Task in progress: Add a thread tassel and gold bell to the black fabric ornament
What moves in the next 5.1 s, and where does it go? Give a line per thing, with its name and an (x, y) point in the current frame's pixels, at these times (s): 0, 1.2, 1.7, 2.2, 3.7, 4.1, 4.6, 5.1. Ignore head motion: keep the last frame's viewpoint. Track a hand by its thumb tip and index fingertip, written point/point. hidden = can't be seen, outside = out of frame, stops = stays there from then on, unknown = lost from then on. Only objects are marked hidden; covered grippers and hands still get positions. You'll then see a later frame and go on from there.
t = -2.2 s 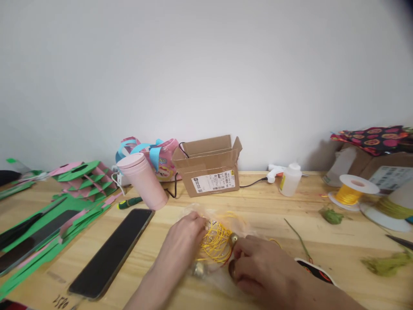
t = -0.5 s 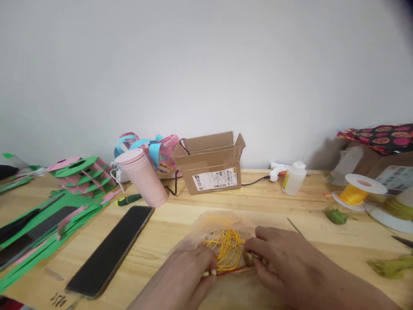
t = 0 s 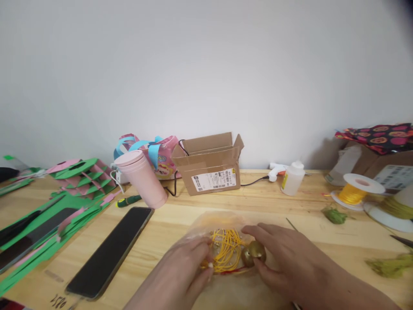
gold bell: (257, 251) (277, 220) (281, 220) (288, 217) (317, 215) hidden hidden hidden
small cream bead: hidden (235, 242) hidden hidden (278, 205) hidden hidden hidden
black patterned fabric ornament with cord: (319, 282) (319, 282) (319, 282) (319, 282) (319, 282) (319, 282) (319, 282) (304, 266)
right hand: (262, 255)/(242, 235) (279, 218)/(265, 207) (277, 233)/(267, 210) (277, 221)/(269, 208) (321, 222)/(309, 208) (300, 220)/(304, 226) (299, 217)/(297, 220) (303, 212)/(296, 213)

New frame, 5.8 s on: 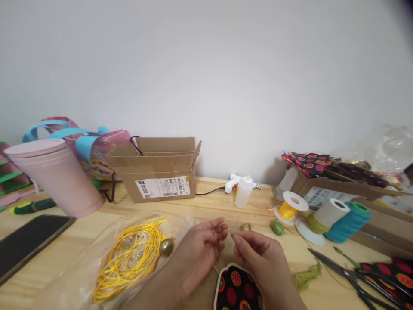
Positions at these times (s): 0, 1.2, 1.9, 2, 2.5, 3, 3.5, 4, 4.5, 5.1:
small cream bead: (216, 235) (224, 226) (231, 233) (231, 233) (232, 232) (232, 231) (231, 230) (234, 234) (234, 233) (233, 230)
left hand: (221, 238)/(225, 220) (223, 223)/(228, 224) (233, 229)/(233, 231) (234, 230)/(233, 229) (233, 229)/(230, 226) (235, 232)/(232, 227) (233, 231)/(229, 225) (237, 237)/(233, 228) (237, 237)/(235, 228) (234, 234)/(230, 223)
right hand: (231, 236)/(229, 243) (237, 236)/(233, 243) (236, 234)/(235, 247) (236, 235)/(235, 247) (236, 234)/(230, 242) (238, 234)/(233, 233) (235, 236)/(230, 243) (235, 232)/(228, 246) (235, 234)/(235, 228) (234, 233)/(232, 235)

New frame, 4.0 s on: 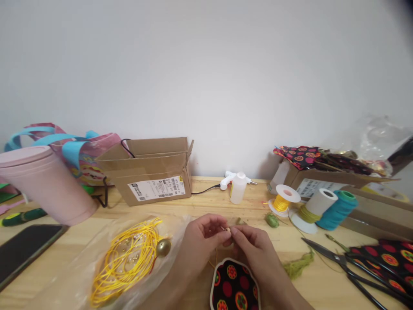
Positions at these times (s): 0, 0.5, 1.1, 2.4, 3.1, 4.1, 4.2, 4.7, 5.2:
left hand: (231, 232)/(228, 223) (231, 232)/(229, 223) (229, 229)/(224, 219) (230, 229)/(228, 221) (230, 230)/(229, 223) (225, 229)/(233, 230) (224, 229)/(232, 230) (222, 232)/(229, 235) (223, 235)/(229, 225)
right hand: (229, 228)/(223, 242) (229, 229)/(229, 224) (228, 229)/(227, 230) (231, 227)/(233, 224) stops

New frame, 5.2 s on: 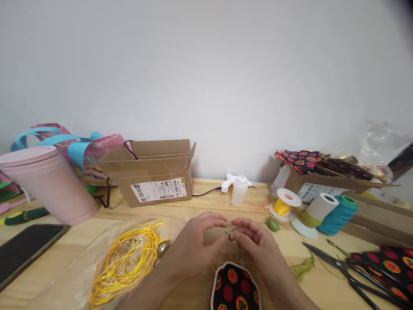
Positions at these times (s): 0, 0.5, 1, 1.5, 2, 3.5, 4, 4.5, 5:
gold bell: hidden hidden hidden hidden hidden (245, 225) (233, 228) (238, 232) (231, 234)
small cream bead: (230, 236) (232, 241) (242, 253) (256, 274) hidden (252, 270) stops
black patterned fabric ornament with cord: (236, 290) (231, 294) outside outside outside (246, 287) (244, 288) (244, 294) (247, 295)
left hand: (225, 238)/(231, 228) (230, 234)/(237, 239) (247, 233)/(251, 217) (269, 284)/(276, 278) outside/(276, 297) (245, 226)/(243, 215) (231, 225)/(232, 224) (236, 230)/(237, 225) (232, 232)/(234, 220)
right hand: (232, 230)/(233, 224) (234, 238)/(231, 237) (242, 241)/(232, 247) (279, 244)/(269, 268) (262, 265)/(254, 292) (248, 239)/(246, 251) (246, 244)/(247, 251) (246, 250)/(248, 254) (246, 244)/(248, 251)

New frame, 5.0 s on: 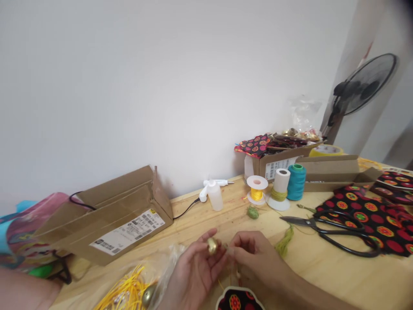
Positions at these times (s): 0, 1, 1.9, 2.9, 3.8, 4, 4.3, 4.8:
gold bell: (214, 246) hidden (212, 247) (217, 249) (215, 248) (215, 248) (217, 249) (219, 257)
left hand: (213, 244)/(214, 230) (226, 249)/(227, 257) (208, 239)/(213, 227) (216, 241)/(217, 234) (219, 245)/(213, 234) (220, 244)/(213, 232) (224, 249)/(215, 232) (230, 267)/(227, 245)
right hand: (229, 250)/(233, 255) (226, 252)/(235, 274) (226, 252)/(230, 258) (230, 251)/(232, 259) (231, 256)/(228, 261) (228, 255)/(224, 261) (228, 256)/(224, 268) (224, 272)/(218, 259)

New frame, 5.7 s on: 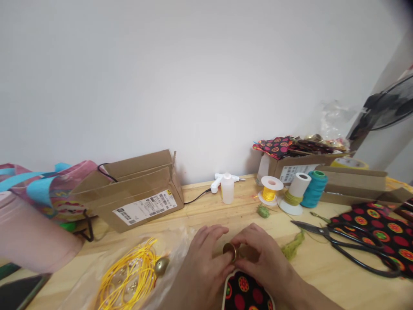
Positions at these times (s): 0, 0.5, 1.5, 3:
gold bell: (230, 252) (229, 255) (228, 258) (231, 284)
black patterned fabric ornament with cord: (247, 293) (247, 294) (246, 296) outside
left hand: (231, 260)/(236, 257) (225, 264)/(234, 267) (226, 262)/(230, 267) (233, 260)/(235, 265)
right hand: (235, 260)/(232, 251) (234, 257)/(231, 252) (235, 257)/(230, 253) (236, 285)/(228, 256)

